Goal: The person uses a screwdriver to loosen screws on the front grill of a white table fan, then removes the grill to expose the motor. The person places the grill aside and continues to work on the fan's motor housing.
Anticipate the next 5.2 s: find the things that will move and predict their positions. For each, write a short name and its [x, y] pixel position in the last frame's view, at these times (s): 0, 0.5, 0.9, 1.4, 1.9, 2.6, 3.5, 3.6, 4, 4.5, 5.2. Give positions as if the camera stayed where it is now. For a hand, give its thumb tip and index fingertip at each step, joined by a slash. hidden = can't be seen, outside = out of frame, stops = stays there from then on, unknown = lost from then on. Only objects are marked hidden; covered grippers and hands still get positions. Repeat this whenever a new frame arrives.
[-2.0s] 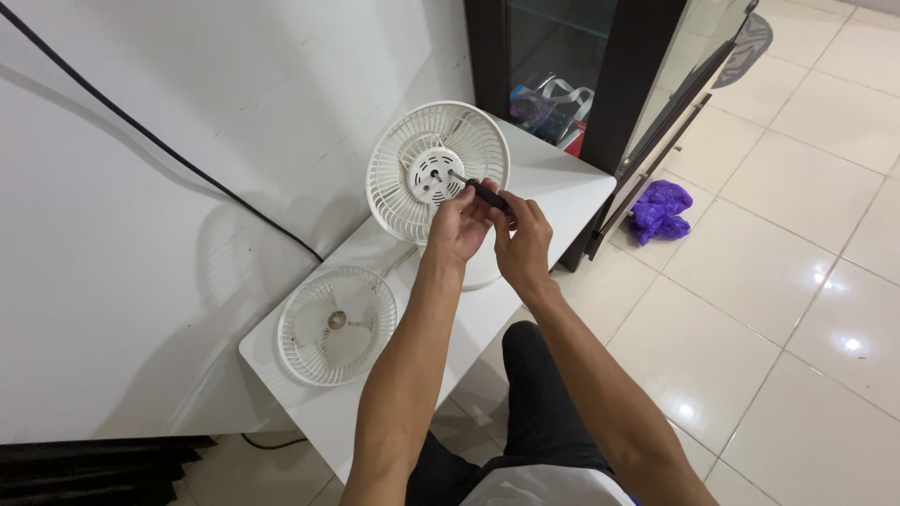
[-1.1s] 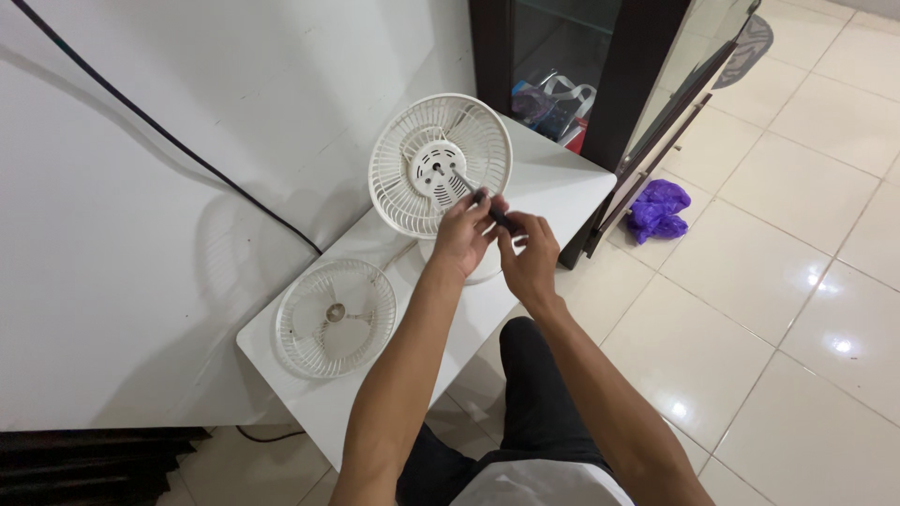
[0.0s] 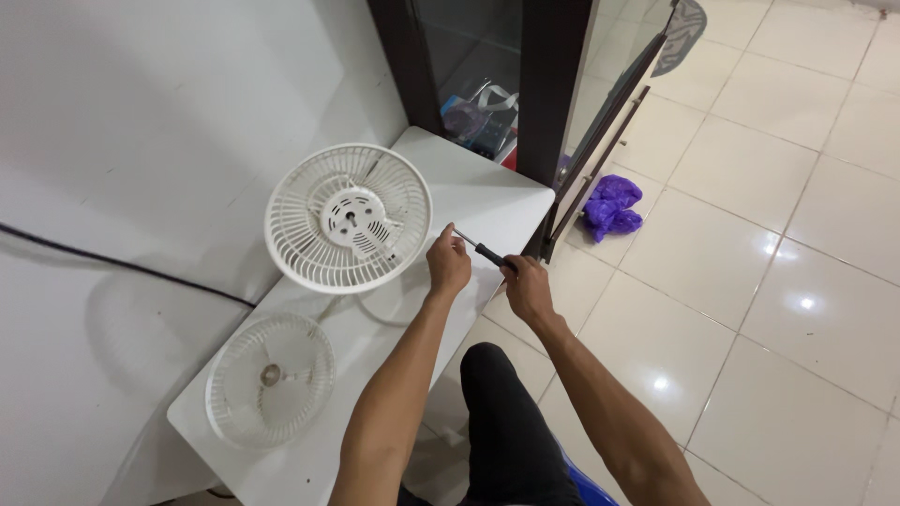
black-handled screwdriver: [484, 252] [479, 222] [480, 222] [475, 223] [462, 256] stops
white fan grill with vented hub: [349, 218] [349, 218] [349, 218] [349, 218] [349, 218] [352, 233] [361, 234] [363, 235] [365, 238] [373, 245] [403, 296]
left hand: [460, 243]/[452, 223] [458, 233]/[447, 211] [466, 227]/[445, 210] [478, 287]/[478, 266] [332, 282]/[291, 269] [315, 229]/[270, 203] [308, 229]/[288, 212] [309, 229]/[289, 212] [308, 234]/[289, 216] [311, 241]/[292, 223] [339, 283]/[325, 261]
right hand: [505, 268]/[506, 259] [500, 243]/[502, 236] [499, 246]/[503, 233] [491, 241]/[504, 220] [454, 241]/[472, 219] [363, 245]/[431, 178] [365, 240]/[441, 175] [365, 238]/[443, 177] [366, 236]/[450, 179] [427, 219]/[447, 194] [485, 281]/[442, 283]

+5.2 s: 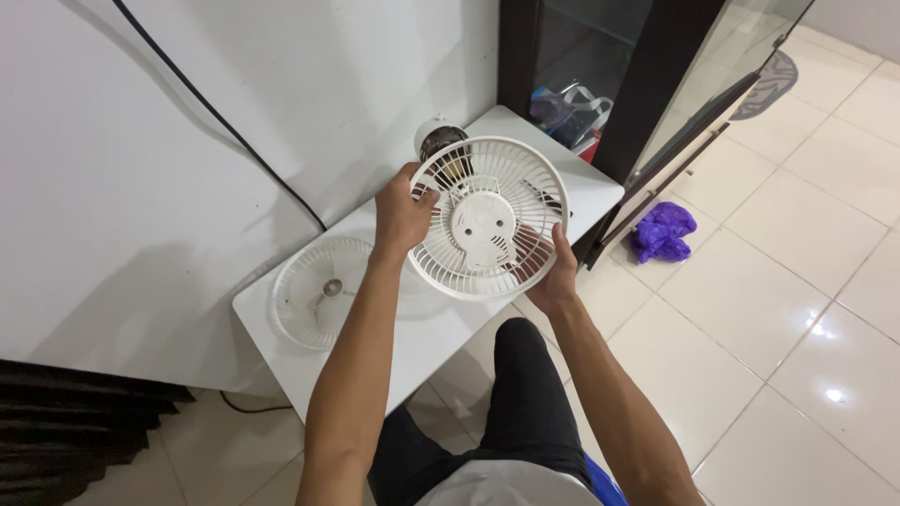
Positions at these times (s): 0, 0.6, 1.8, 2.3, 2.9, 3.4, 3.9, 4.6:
white fan grill with vented hub: [487, 219] [484, 240] [483, 240] [485, 238] [487, 240] [491, 244] [504, 245] [548, 244]
long metal screw: hidden hidden hidden hidden hidden hidden [483, 232] [420, 238]
left hand: [437, 192]/[429, 169] [438, 212]/[432, 195] [453, 214]/[441, 188] [497, 259]/[498, 242] [503, 252]/[503, 248] [505, 247]/[503, 241] [486, 238]/[484, 227] [427, 240]/[423, 228]
right hand: [561, 225]/[514, 225] [560, 246]/[509, 242] [552, 245]/[508, 239] [554, 243]/[510, 237] [557, 244]/[512, 240] [560, 248]/[516, 243] [570, 250]/[527, 244] [614, 259]/[570, 252]

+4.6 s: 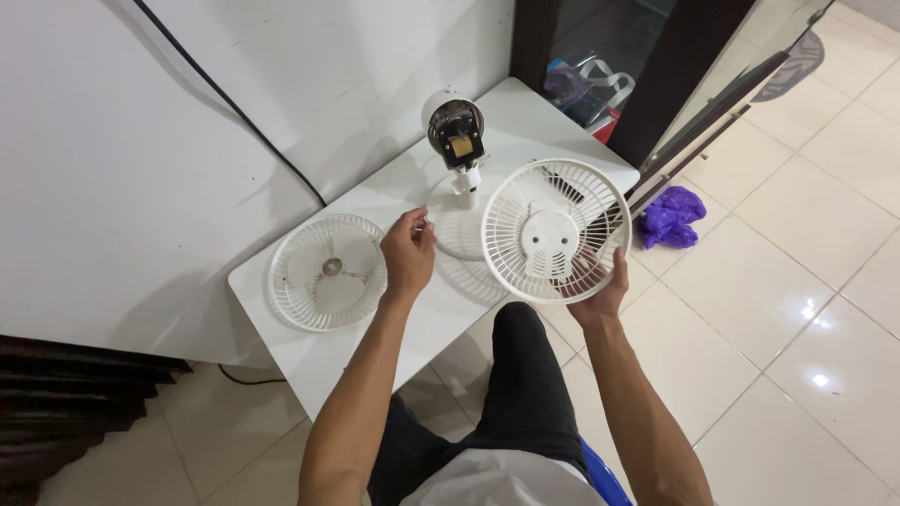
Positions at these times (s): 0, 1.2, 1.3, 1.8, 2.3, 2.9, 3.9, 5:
white fan grill with vented hub: [555, 232] [548, 229] [548, 229] [538, 232] [525, 238] [520, 240] [511, 245] [502, 246]
long metal screw: [423, 221] hidden hidden hidden [427, 249] stops
left hand: [430, 223]/[426, 210] [425, 245]/[423, 246] [426, 245]/[423, 246] [427, 242]/[423, 243] [417, 231]/[414, 230] [440, 232]/[454, 228] [449, 247]/[478, 248] [452, 254]/[469, 251]
right hand: [623, 252]/[577, 242] [616, 249]/[569, 238] [616, 248]/[568, 238] [608, 247]/[561, 239] [594, 250]/[549, 247] [590, 252]/[542, 247] [583, 256]/[534, 250] [503, 257]/[509, 244]

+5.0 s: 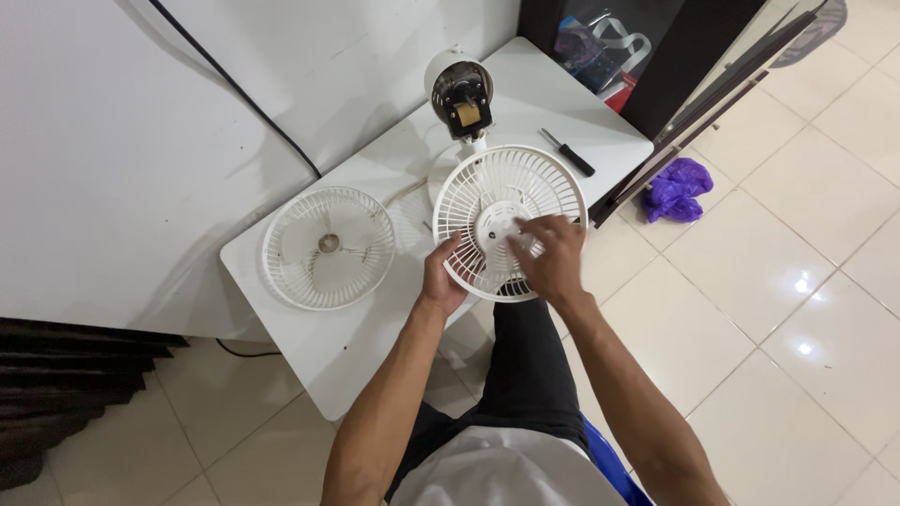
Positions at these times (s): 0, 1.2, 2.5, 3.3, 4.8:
white fan grill with vented hub: [509, 224] [498, 225] [487, 234] [355, 239] [323, 230]
left hand: [456, 232]/[474, 230] [446, 234]/[463, 231] [415, 235]/[412, 216] [280, 256]/[283, 238] [264, 251]/[254, 239]
right hand: [510, 236]/[517, 222] [525, 219]/[523, 215] [552, 223]/[548, 238] [436, 219]/[424, 205] [387, 207]/[394, 201]

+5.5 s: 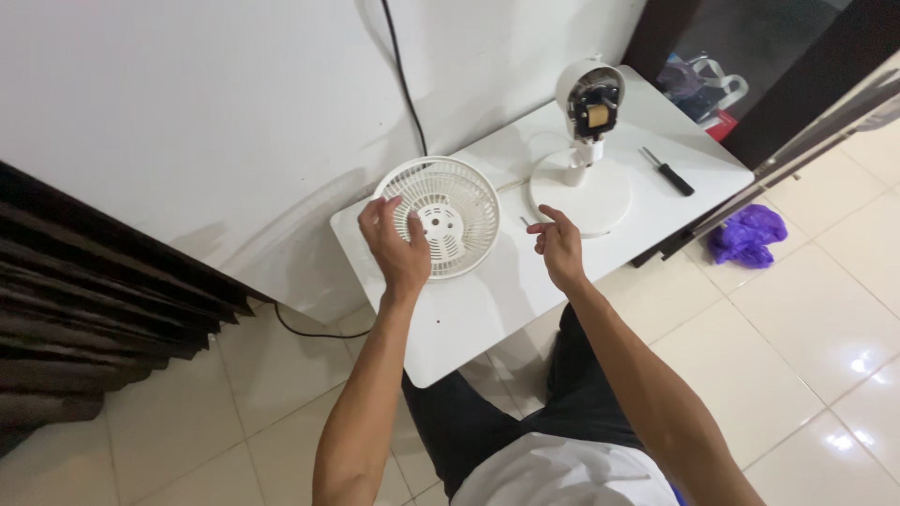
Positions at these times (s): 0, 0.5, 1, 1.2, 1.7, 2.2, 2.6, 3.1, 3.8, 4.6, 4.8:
long metal screw: hidden hidden [584, 266] [581, 271] [546, 253] [530, 244] [523, 230] [521, 233] [521, 231] hidden hidden
left hand: [413, 216]/[398, 197] [518, 229]/[518, 215] [588, 260]/[588, 253] [588, 262]/[587, 261] [561, 255]/[556, 252] [532, 244]/[529, 235] [521, 245]/[513, 227] [520, 246]/[516, 226] [519, 246]/[514, 228] [559, 182]/[547, 164] [573, 170]/[554, 137]
right hand: [549, 235]/[541, 208] [575, 257]/[574, 244] [592, 271]/[600, 249] [590, 274]/[595, 257] [568, 265]/[567, 263] [549, 253]/[549, 249] [541, 234]/[542, 235] [533, 235]/[533, 234] [543, 238]/[541, 235] [589, 190]/[612, 172] [580, 180]/[610, 154]

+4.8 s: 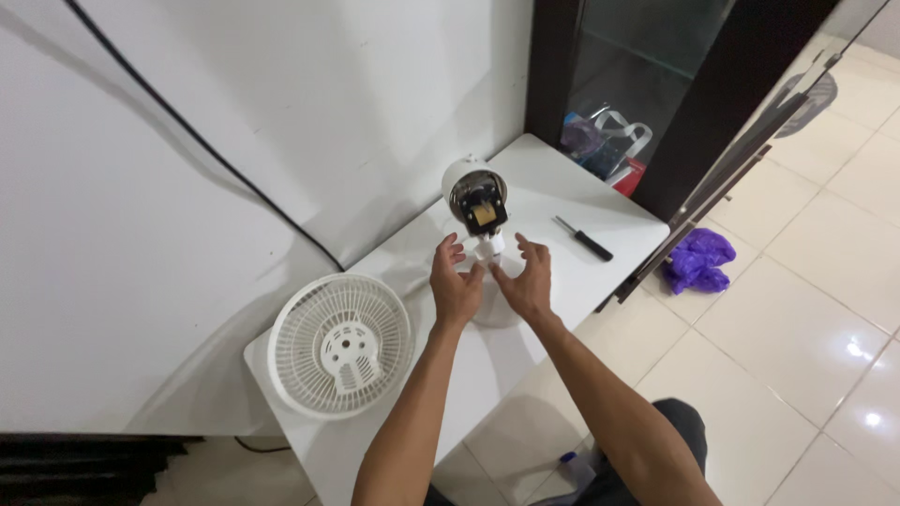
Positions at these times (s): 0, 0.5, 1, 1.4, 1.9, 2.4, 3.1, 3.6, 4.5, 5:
black-handled screwdriver: [584, 239] [584, 239] [584, 239] [584, 239] [584, 239] [584, 243] [587, 252] [568, 261] [507, 269] [474, 267]
left hand: [479, 263]/[454, 233] [495, 241]/[442, 206] [492, 236]/[448, 203] [499, 250]/[456, 213] [496, 249]/[458, 218] [483, 257]/[443, 215] [470, 253]/[431, 222] [481, 250]/[444, 211] [476, 232]/[453, 183] [477, 273]/[477, 275]
right hand: [494, 267]/[518, 235] [481, 258]/[482, 234] [480, 251]/[477, 228] [486, 261]/[485, 242] [492, 265]/[500, 238] [593, 269]/[601, 246] [618, 259]/[614, 265] [604, 271]/[598, 276] [523, 293]/[528, 294] [483, 299]/[488, 298]

